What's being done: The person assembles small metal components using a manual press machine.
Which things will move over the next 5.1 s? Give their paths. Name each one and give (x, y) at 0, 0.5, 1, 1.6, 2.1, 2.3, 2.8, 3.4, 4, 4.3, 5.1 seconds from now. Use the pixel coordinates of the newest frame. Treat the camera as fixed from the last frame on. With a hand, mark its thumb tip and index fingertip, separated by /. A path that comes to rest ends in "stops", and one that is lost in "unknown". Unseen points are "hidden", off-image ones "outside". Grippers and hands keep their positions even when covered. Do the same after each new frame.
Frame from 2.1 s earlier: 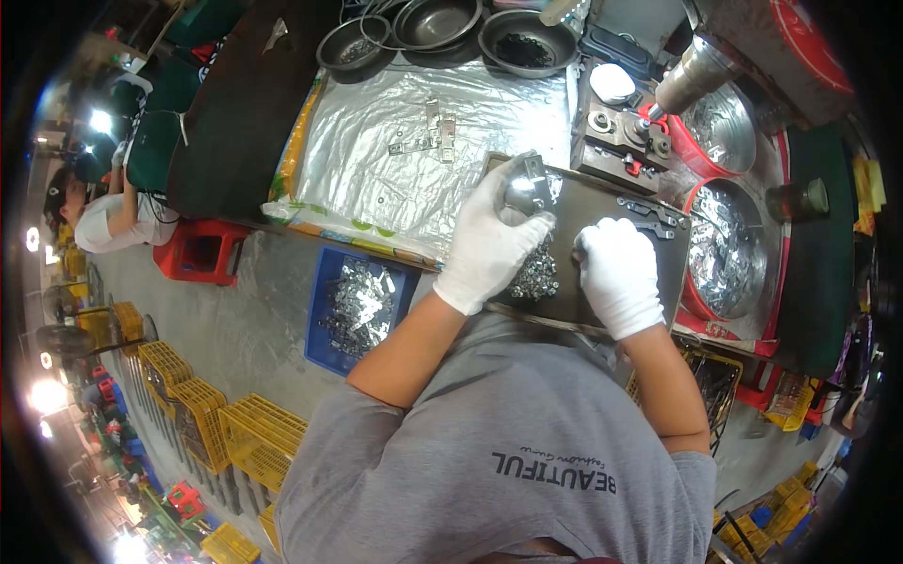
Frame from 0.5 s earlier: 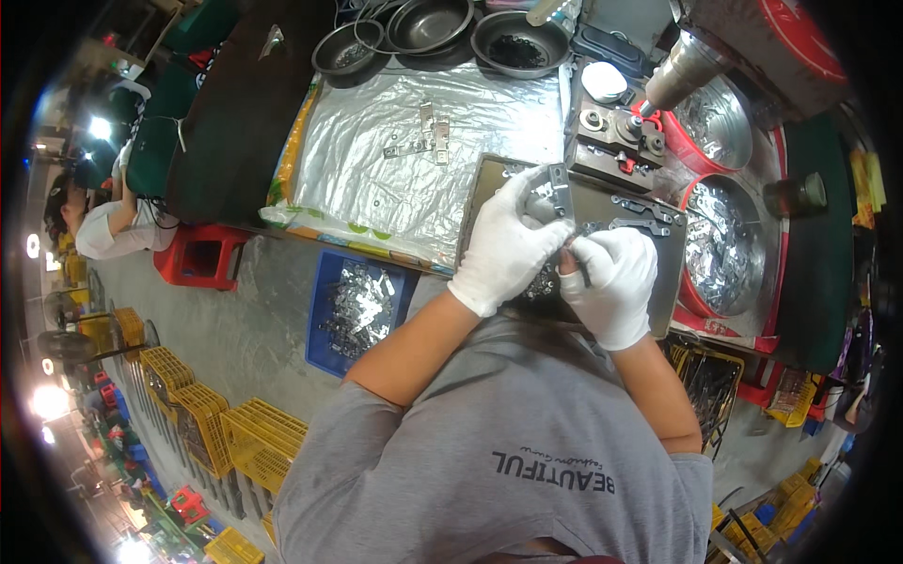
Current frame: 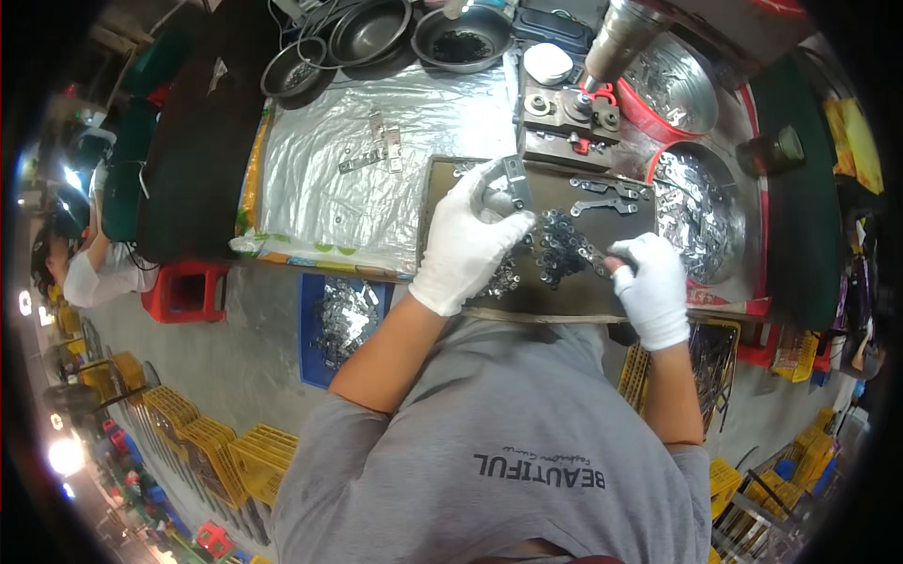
metal hinge bracket assembly: (511, 185) (518, 195) (555, 213) (535, 196) (530, 185) (527, 181) (527, 178) (533, 174) (540, 173) (566, 157) (587, 112)
long curved metal link arm: (604, 206) (604, 206) (604, 206) (597, 206) (625, 194) (613, 224) (568, 243) (567, 245) hidden hidden hidden
left hand: (532, 220)/(513, 164) (538, 230)/(521, 175) (562, 247)/(556, 188) (541, 233)/(532, 179) (541, 224)/(530, 171) (540, 217)/(525, 165) (536, 216)/(519, 165) (540, 207)/(529, 158) (544, 207)/(532, 153) (571, 190)/(559, 132) (580, 106)/(576, 71)
right hand: (617, 262)/(618, 253) (621, 250)/(623, 238) (578, 232)/(583, 224) (610, 213)/(607, 204) (620, 193)/(616, 190) (629, 202)/(624, 207) (588, 238)/(583, 235) (594, 224)/(603, 186) (573, 242)/(589, 247) (589, 184)/(592, 193) (601, 100)/(600, 113)

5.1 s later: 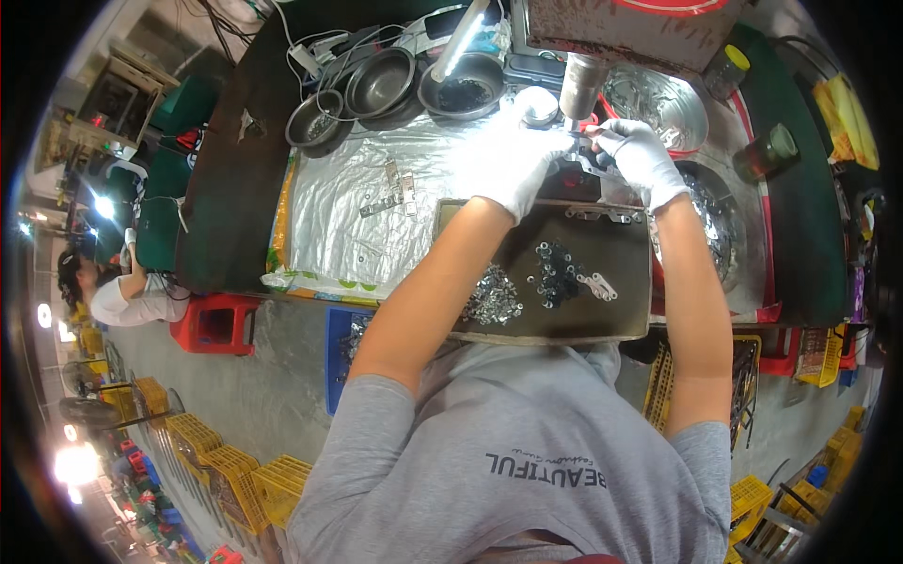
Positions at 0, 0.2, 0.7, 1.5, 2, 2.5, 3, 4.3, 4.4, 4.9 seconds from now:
metal hinge bracket assembly: (576, 145) (576, 146) (567, 146) (561, 126) (587, 174) (430, 201) (427, 202) (452, 205) (448, 204) (464, 202)
long curved metal link arm: hidden hidden (589, 164) (600, 144) (617, 204) (494, 212) (496, 211) (532, 213) (528, 211) (551, 212)
left hand: (566, 141)/(561, 109) (565, 144)/(557, 112) (562, 123)/(562, 104) (553, 107)/(547, 104) (573, 178)/(579, 183) (447, 195)/(450, 184) (444, 199)/(447, 188) (476, 201)/(463, 172) (473, 203)/(460, 174) (491, 200)/(474, 177)
right hand: (588, 132)/(589, 144) (588, 134)/(588, 145) (593, 169)/(596, 181) (602, 142)/(603, 151) (630, 223)/(628, 220) (501, 277)/(493, 270) (516, 270)/(518, 265) (513, 244)/(520, 231) (513, 244)/(518, 233) (523, 244)/(530, 232)

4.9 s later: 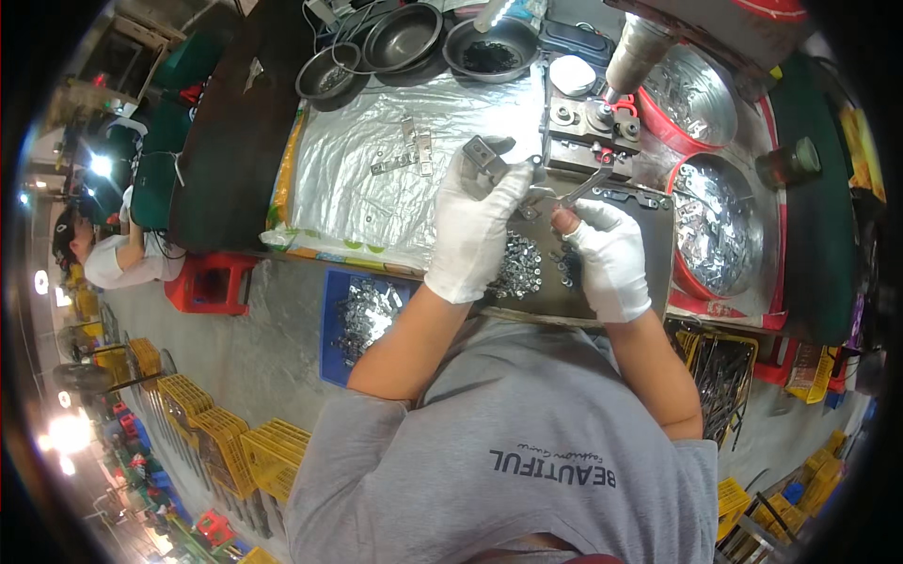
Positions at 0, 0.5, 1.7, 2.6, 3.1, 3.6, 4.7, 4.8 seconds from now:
metal hinge bracket assembly: (492, 165) (496, 166) (512, 188) (446, 175) (481, 199) (533, 200) (518, 192) (515, 190)
long curved metal link arm: (584, 186) (587, 194) hidden (507, 221) (541, 236) hidden (568, 260) (569, 261)
left hand: (523, 166)/(505, 140) (531, 173)/(510, 147) (532, 217)/(524, 160) (478, 189)/(457, 145) (505, 206)/(488, 158) (555, 217)/(544, 167) (545, 203)/(529, 159) (539, 201)/(523, 157)
right hand: (551, 217)/(557, 205) (569, 218)/(557, 214) (557, 207)/(553, 203) (570, 252)/(573, 251) (580, 227)/(584, 217) (577, 216)/(582, 207) (574, 256)/(571, 245) (570, 256)/(566, 247)

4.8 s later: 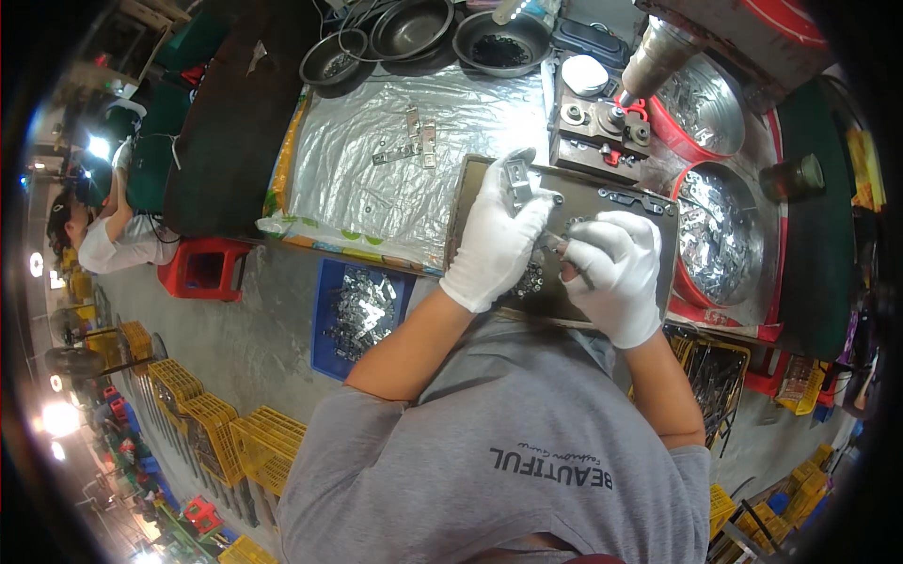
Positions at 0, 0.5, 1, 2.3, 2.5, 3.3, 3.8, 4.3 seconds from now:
metal hinge bracket assembly: (522, 188) (507, 188) (528, 185) (517, 183) (514, 180) (532, 181) (542, 188) (550, 176)
long curved metal link arm: (573, 262) (559, 240) (585, 244) (579, 236) (574, 235) (583, 244) hidden hidden
short flat metal link plate: hidden hidden hidden (656, 240) (658, 235) (605, 223) (574, 221) (580, 207)
left hand: (546, 200)/(531, 154) (535, 199)/(512, 154) (556, 197)/(537, 150) (545, 197)/(527, 152) (540, 190)/(519, 146) (563, 195)/(544, 146) (568, 207)/(555, 157) (575, 195)/(564, 149)
right hand: (574, 257)/(571, 249) (622, 240)/(633, 232) (700, 247)/(706, 249) (673, 246)/(679, 233) (673, 245)/(680, 232) (607, 233)/(618, 223) (577, 235)/(590, 224) (583, 230)/(597, 221)

